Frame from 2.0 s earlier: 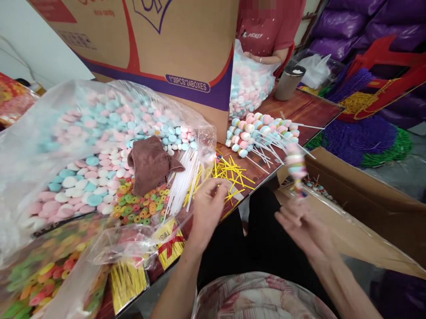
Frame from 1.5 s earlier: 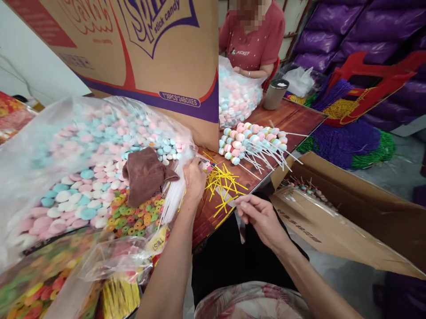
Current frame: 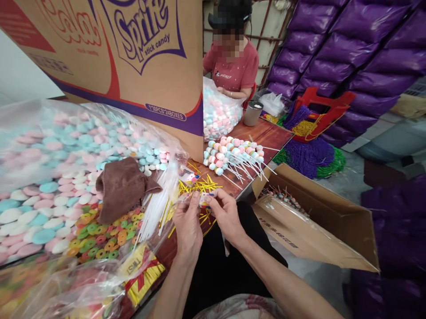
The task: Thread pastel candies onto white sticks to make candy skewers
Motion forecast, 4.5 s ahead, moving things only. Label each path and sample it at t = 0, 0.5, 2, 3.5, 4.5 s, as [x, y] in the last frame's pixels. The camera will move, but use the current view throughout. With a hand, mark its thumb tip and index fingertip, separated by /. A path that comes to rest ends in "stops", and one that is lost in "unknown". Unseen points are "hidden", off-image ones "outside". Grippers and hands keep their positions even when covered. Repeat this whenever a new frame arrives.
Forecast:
clear printed candy wrapper: [203, 199] [196, 193] [184, 184] [182, 191] [183, 192]
pastel candy skewer: hidden hidden [213, 204] [205, 210] [203, 209]
left hand: [201, 193]/[197, 193] [182, 192]/[177, 197] [189, 189]/[188, 189] [181, 195]/[183, 200] [190, 196]/[194, 200]
right hand: [208, 194]/[212, 203] [219, 169]/[219, 178] [238, 212]/[236, 219] [224, 225]/[223, 234] [225, 224]/[221, 229]

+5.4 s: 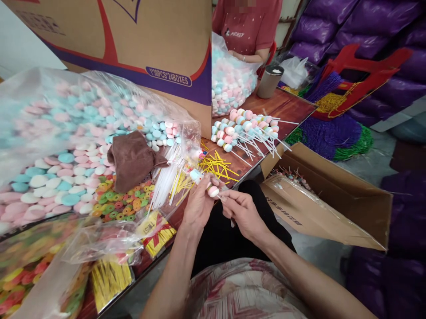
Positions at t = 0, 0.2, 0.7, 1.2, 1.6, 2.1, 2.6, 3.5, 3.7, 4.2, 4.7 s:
clear printed candy wrapper: [194, 163] [193, 164] [192, 167] [193, 168] [189, 171] [189, 170] [189, 169] [190, 168] stops
pastel candy skewer: [206, 184] [205, 181] [206, 186] [207, 187] [205, 185] [203, 187] [203, 187] [202, 181] [201, 181] [201, 178] [199, 177]
left hand: [213, 173]/[214, 179] [216, 176]/[218, 178] [190, 161]/[195, 165] [201, 169]/[205, 173] [205, 172]/[208, 173] [196, 166]/[202, 170] [203, 169]/[207, 173] [201, 163]/[203, 170] [201, 164]/[204, 172] [205, 167]/[208, 174] [216, 176]/[214, 182]
right hand: [220, 197]/[216, 201] [220, 199]/[212, 199] [227, 198]/[222, 203] [224, 197]/[222, 205] [222, 202]/[215, 202] [221, 206]/[215, 205] [219, 203]/[211, 204] [215, 199]/[208, 201] [214, 197]/[209, 201] [213, 195]/[208, 197] [213, 199]/[204, 190]

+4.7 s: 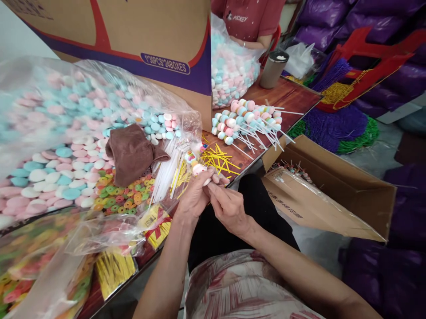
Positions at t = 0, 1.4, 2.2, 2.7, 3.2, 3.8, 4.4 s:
clear printed candy wrapper: [192, 159] [191, 162] [191, 157] [191, 161] [191, 164] [182, 163] [180, 162]
pastel candy skewer: [199, 170] [201, 171] [195, 162] [195, 163] [191, 166] [185, 167] [181, 165]
left hand: [217, 169]/[214, 175] [207, 164]/[210, 168] [196, 166]/[206, 170] unknown
right hand: [213, 192]/[204, 184] [215, 184]/[211, 180] [214, 191]/[218, 203] [212, 188]/[216, 199] [209, 189]/[212, 203] [204, 180]/[204, 194] [213, 168]/[214, 171]

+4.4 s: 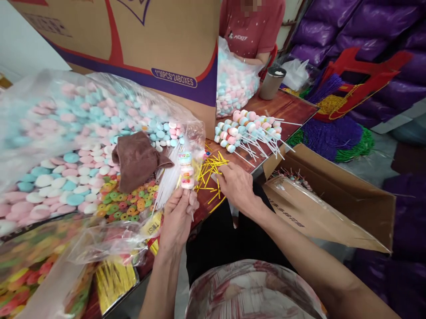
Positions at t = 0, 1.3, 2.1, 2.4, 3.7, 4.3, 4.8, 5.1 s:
clear printed candy wrapper: [186, 169] [205, 163] [204, 164] [211, 167] [213, 171] [306, 154] hidden hidden
pastel candy skewer: [186, 173] [205, 166] [204, 167] [211, 169] [214, 173] [305, 156] hidden hidden
gold twist tie: hidden [194, 180] [201, 184] [206, 185] [215, 185] [299, 168] hidden hidden
left hand: [193, 188]/[194, 186] [204, 181]/[203, 178] [204, 180]/[201, 185] [209, 184]/[206, 183] [214, 182]/[219, 189] [178, 172]/[179, 171] [208, 160]/[214, 158] [199, 152]/[197, 148]
right hand: [217, 176]/[217, 179] [205, 180]/[208, 186] [208, 182]/[213, 188] [206, 185]/[214, 187] [223, 181]/[221, 189] [294, 170]/[290, 173] [225, 188]/[219, 189] [223, 190]/[217, 192]

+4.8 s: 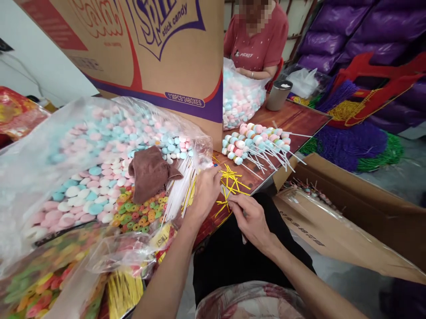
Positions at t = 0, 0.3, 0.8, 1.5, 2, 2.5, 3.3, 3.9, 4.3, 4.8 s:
clear printed candy wrapper: hidden [206, 164] [214, 163] [226, 181] [220, 184] [215, 181] [201, 175] [203, 173] stops
pastel candy skewer: hidden hidden hidden hidden hidden hidden [240, 149] [233, 181] [234, 189] [234, 190]
left hand: [215, 172]/[221, 171] [207, 164]/[205, 160] [208, 160]/[210, 162] [214, 178]/[221, 179] [216, 177]/[216, 181] [203, 176]/[203, 180] [192, 180]/[194, 183] [194, 178]/[195, 181] [199, 178]/[197, 181] [202, 177]/[200, 180]
right hand: [232, 202]/[226, 202] [230, 204]/[225, 206] [228, 186]/[226, 184] [229, 180]/[229, 188] [231, 177]/[237, 194] [225, 175]/[233, 193] [259, 158]/[255, 162] [266, 189]/[262, 192] [265, 194]/[263, 200] [267, 194]/[263, 196]

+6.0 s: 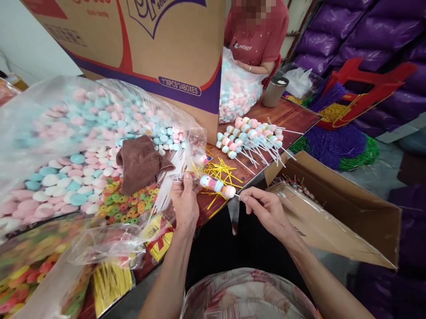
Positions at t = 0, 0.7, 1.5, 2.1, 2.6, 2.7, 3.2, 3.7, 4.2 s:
clear printed candy wrapper: [195, 167] [194, 169] [195, 169] [194, 172] [197, 172] [196, 172] [194, 173] [194, 172] [194, 176]
pastel candy skewer: [218, 186] [209, 186] [211, 185] [208, 191] [205, 193] [205, 193] [207, 191] [209, 187] [208, 192]
left hand: [190, 171]/[191, 172] [202, 172]/[211, 178] [208, 173]/[215, 176] [195, 167]/[198, 175] [189, 169]/[197, 176] [186, 169]/[196, 174] [203, 170]/[207, 176] [203, 170]/[214, 175] [202, 173]/[205, 178]
right hand: [243, 194]/[242, 206] [228, 206]/[217, 202] [226, 197]/[222, 200] [227, 204]/[222, 209] [223, 214]/[214, 218] [220, 215]/[212, 217] [222, 203]/[219, 210] [222, 199]/[218, 204] [225, 199]/[223, 208]

